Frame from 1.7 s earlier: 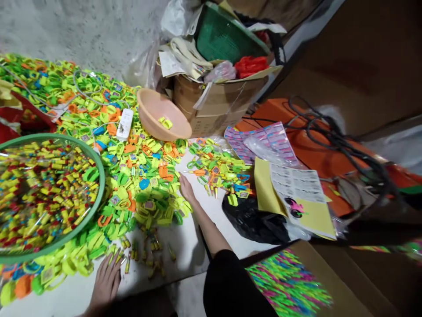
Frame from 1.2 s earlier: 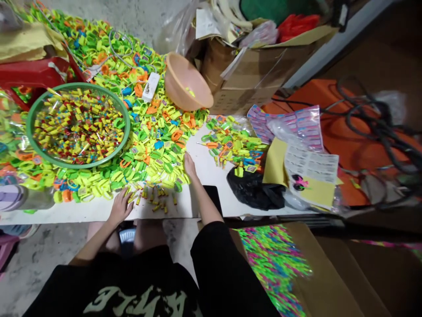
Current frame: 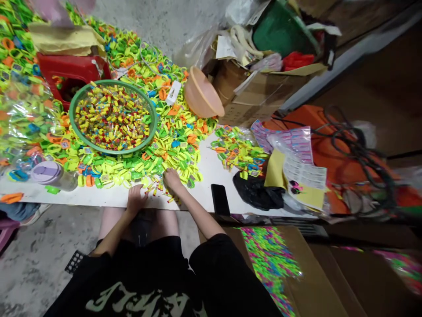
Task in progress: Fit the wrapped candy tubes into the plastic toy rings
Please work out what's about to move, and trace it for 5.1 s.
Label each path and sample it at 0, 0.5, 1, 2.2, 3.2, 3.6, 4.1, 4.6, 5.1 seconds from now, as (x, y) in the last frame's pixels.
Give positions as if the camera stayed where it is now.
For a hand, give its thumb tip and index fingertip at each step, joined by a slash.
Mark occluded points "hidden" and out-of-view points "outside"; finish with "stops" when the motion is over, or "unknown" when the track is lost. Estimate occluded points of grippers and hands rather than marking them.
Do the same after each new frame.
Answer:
green plastic toy ring with sticker: hidden hidden hidden hidden (178, 180) (185, 194) (177, 190) (178, 188) (189, 186)
right hand: (164, 177)/(164, 176) (158, 179)/(160, 175) (185, 178)/(184, 178) (169, 181)/(176, 180) (179, 184)/(179, 178) (179, 198)/(184, 195) (173, 194)/(176, 190) (177, 194)/(178, 187) (184, 185)/(191, 180)

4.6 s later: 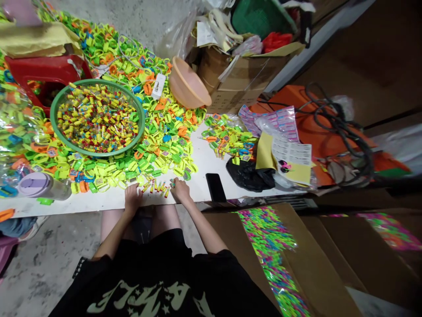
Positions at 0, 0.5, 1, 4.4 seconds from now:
green plastic toy ring with sticker: (173, 184) (183, 181) (181, 182) (187, 173)
left hand: (140, 190)/(139, 185) (140, 190)/(139, 184) (140, 190)/(139, 184) (150, 216)/(147, 213)
right hand: (174, 189)/(174, 183) (180, 180)/(186, 174) (177, 181)/(181, 177) (152, 223)/(150, 213)

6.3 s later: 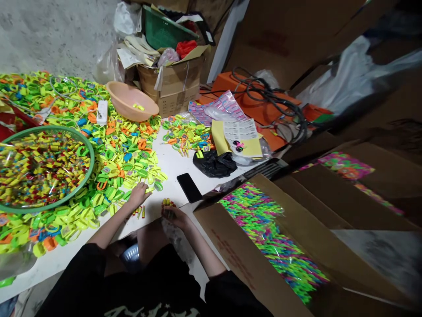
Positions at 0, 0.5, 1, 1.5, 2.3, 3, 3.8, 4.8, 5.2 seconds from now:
bunch of wrapped red and yellow candy tubes: (168, 206) (163, 201) (147, 222) (139, 229) (135, 230) (135, 236) (138, 230) (141, 239) (139, 241)
yellow plastic toy ring: (149, 189) (140, 204) (122, 224) (116, 229) (110, 235) (110, 238) (114, 243) (122, 250) (120, 252)
left hand: (151, 193)/(149, 190) (147, 205)/(141, 204) (131, 225)/(131, 215) (124, 229)/(125, 219) (121, 232)/(116, 230) (118, 231)/(116, 236) (118, 238)/(125, 235) (117, 252)/(121, 240) (116, 252)/(121, 242)
right hand: (163, 207)/(164, 204) (158, 208)/(159, 199) (147, 226)/(136, 218) (139, 235)/(126, 223) (128, 238)/(123, 224) (125, 243)/(126, 228) (123, 239)/(131, 223) (128, 247)/(131, 231) (127, 251)/(129, 234)

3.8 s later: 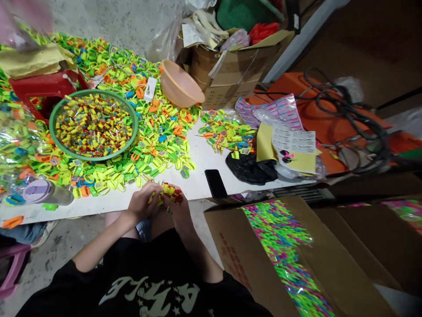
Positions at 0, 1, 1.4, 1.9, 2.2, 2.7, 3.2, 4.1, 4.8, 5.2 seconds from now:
bunch of wrapped red and yellow candy tubes: (173, 195) (179, 200) (177, 202) (173, 209) (174, 211) (174, 209) (172, 208) (171, 208) stops
yellow plastic toy ring: (153, 197) (159, 204) (158, 205) (154, 212) (154, 213) (155, 211) (152, 210) (151, 211) stops
left hand: (158, 194)/(163, 194) (156, 203)/(158, 197) (156, 203)/(159, 198) (151, 211)/(156, 205) (150, 211)/(154, 207) (150, 209)/(155, 206) (146, 208)/(151, 206) (147, 209)/(152, 207) (145, 210)/(146, 212) (145, 211)/(142, 216)
right hand: (160, 197)/(166, 188) (166, 203)/(170, 192) (164, 207)/(168, 194) (159, 214)/(163, 199) (159, 216)/(163, 200) (158, 213)/(163, 197) (157, 212)/(162, 197) (156, 213)/(160, 198) (155, 214)/(160, 198) (154, 217)/(159, 200)

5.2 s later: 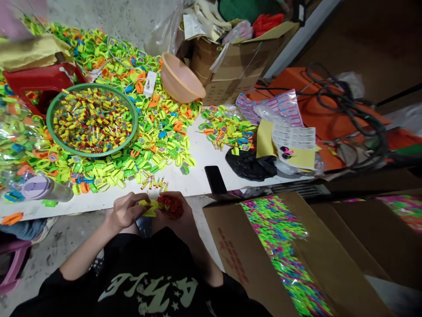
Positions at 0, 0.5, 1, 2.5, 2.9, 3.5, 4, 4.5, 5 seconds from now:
bunch of wrapped red and yellow candy tubes: (171, 206) (174, 208) (172, 208) (181, 207) (176, 210) (173, 212) (170, 214) (169, 223) (169, 228)
left hand: (146, 206)/(142, 211) (148, 209)/(146, 212) (143, 213)/(145, 212) (150, 206)/(153, 198) (153, 210)/(159, 204) (156, 214)/(157, 204) (149, 205)/(155, 199) (148, 210)/(155, 209) (147, 214)/(154, 213)
right hand: (155, 212)/(160, 196) (157, 213)/(163, 197) (155, 213)/(161, 197) (163, 208)/(170, 194) (161, 213)/(165, 199) (161, 217)/(162, 203) (160, 217)/(159, 202) (159, 223)/(157, 208) (158, 229)/(158, 212)

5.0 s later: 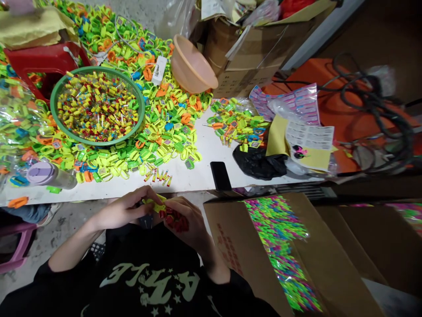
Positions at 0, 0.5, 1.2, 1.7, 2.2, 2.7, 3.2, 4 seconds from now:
bunch of wrapped red and yellow candy tubes: (175, 220) (175, 220) (181, 221) (172, 231) (172, 233) (188, 195) (186, 201) (177, 203)
yellow plastic toy ring: (156, 204) (156, 204) (163, 201) (159, 203) (158, 203) (158, 200) (153, 195) (152, 195)
left hand: (152, 205)/(159, 205) (152, 206)/(157, 202) (161, 198)/(159, 198) (159, 200)/(157, 201) (158, 199)/(159, 199) (172, 210)/(165, 194) (162, 200)/(161, 190) (147, 202)/(170, 202)
right hand: (163, 220)/(164, 204) (162, 222)/(163, 204) (173, 214)/(174, 205) (172, 219)/(166, 221) (173, 223)/(162, 219) (173, 198)/(180, 179) (175, 202)/(174, 188) (170, 220)/(170, 205)

